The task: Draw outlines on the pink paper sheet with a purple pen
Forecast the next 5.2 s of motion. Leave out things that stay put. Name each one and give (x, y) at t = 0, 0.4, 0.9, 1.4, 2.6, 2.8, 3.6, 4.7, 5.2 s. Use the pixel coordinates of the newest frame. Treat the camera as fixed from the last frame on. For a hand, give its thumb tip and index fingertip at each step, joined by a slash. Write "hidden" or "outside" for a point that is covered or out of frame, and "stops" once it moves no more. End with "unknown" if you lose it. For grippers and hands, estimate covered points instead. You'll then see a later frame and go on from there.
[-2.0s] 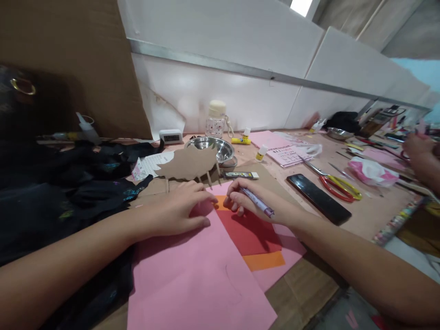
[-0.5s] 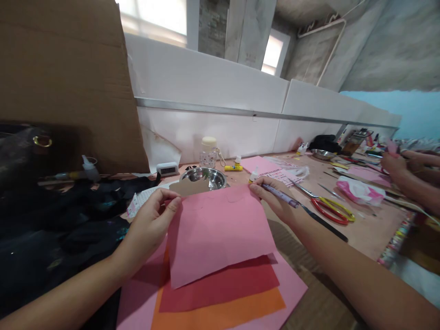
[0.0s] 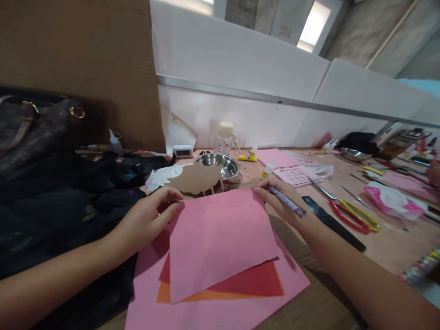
pink paper sheet with drawn outlines: (220, 240) (219, 242) (218, 266) (217, 272) (212, 285) (212, 285) (212, 285) (212, 285) (215, 272)
purple pen: (286, 201) (278, 205) (270, 196) hidden (212, 248) (211, 249) (225, 248) (234, 238) (257, 217)
left hand: (183, 203)/(180, 204) (182, 207)/(181, 206) (184, 220)/(187, 221) (185, 227)/(190, 226) (187, 226)/(197, 222) (188, 226)/(197, 224) (186, 227)/(196, 222) (186, 227)/(195, 224) (189, 221)/(192, 214)

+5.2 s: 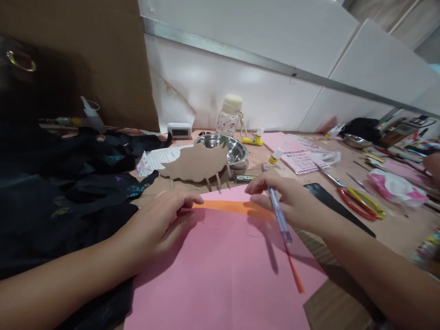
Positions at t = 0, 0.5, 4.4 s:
pink paper sheet with drawn outlines: (230, 273) (219, 247) (228, 304)
purple pen: (277, 209) (271, 235) hidden
left hand: (195, 213)/(198, 204) (187, 199)/(192, 185) unknown
right hand: (249, 195)/(253, 196) (241, 227)/(253, 219) unknown

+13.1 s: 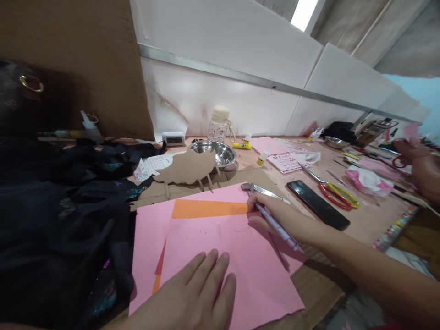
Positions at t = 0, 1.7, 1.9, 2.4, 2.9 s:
pink paper sheet with drawn outlines: (227, 266) hidden (194, 252) stops
purple pen: (276, 225) hidden (282, 230) (254, 213) (253, 211)

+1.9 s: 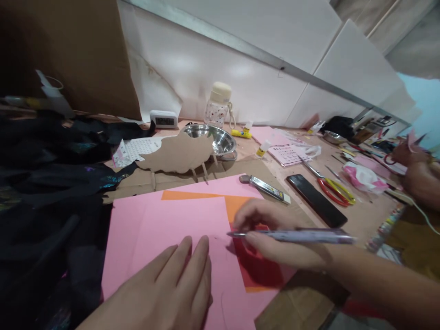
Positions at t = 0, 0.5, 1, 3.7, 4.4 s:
pink paper sheet with drawn outlines: (189, 257) (189, 257) (189, 257) (189, 257) (190, 272)
purple pen: (292, 236) (257, 211) (256, 209) (258, 197) (273, 187)
left hand: (202, 285)/(211, 263) (199, 296)/(213, 262) (205, 294)/(212, 262) unknown
right hand: (243, 232)/(239, 230) (217, 227)/(232, 224) (214, 224)/(229, 223) (218, 198)/(237, 205) (237, 175)/(238, 187)

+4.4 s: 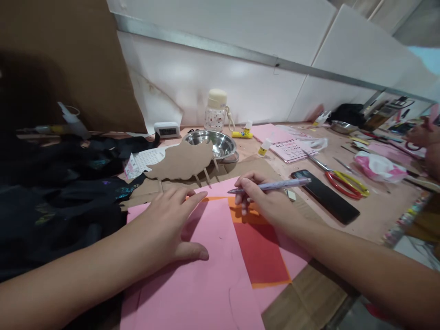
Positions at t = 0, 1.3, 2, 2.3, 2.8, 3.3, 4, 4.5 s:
pink paper sheet with drawn outlines: (199, 270) (226, 186) (229, 199) (227, 211) (222, 217) (227, 243) (227, 260) (228, 263)
purple pen: (272, 186) (313, 167) (306, 168) (300, 169) (300, 170) (301, 168) (257, 188) (268, 181)
left hand: (204, 248)/(204, 194) (190, 168)/(184, 173) (185, 162)/(182, 172) (187, 174)/(185, 182) (187, 178)/(185, 187) (196, 192)/(193, 202) (197, 205)/(192, 211) (198, 209)/(195, 213)
right hand: (236, 178)/(238, 188) (272, 152)/(267, 165) (264, 159)/(265, 169) (259, 163)/(263, 173) (262, 161)/(264, 170) (266, 151)/(261, 163) (243, 183)/(240, 182) (250, 171)/(247, 170)

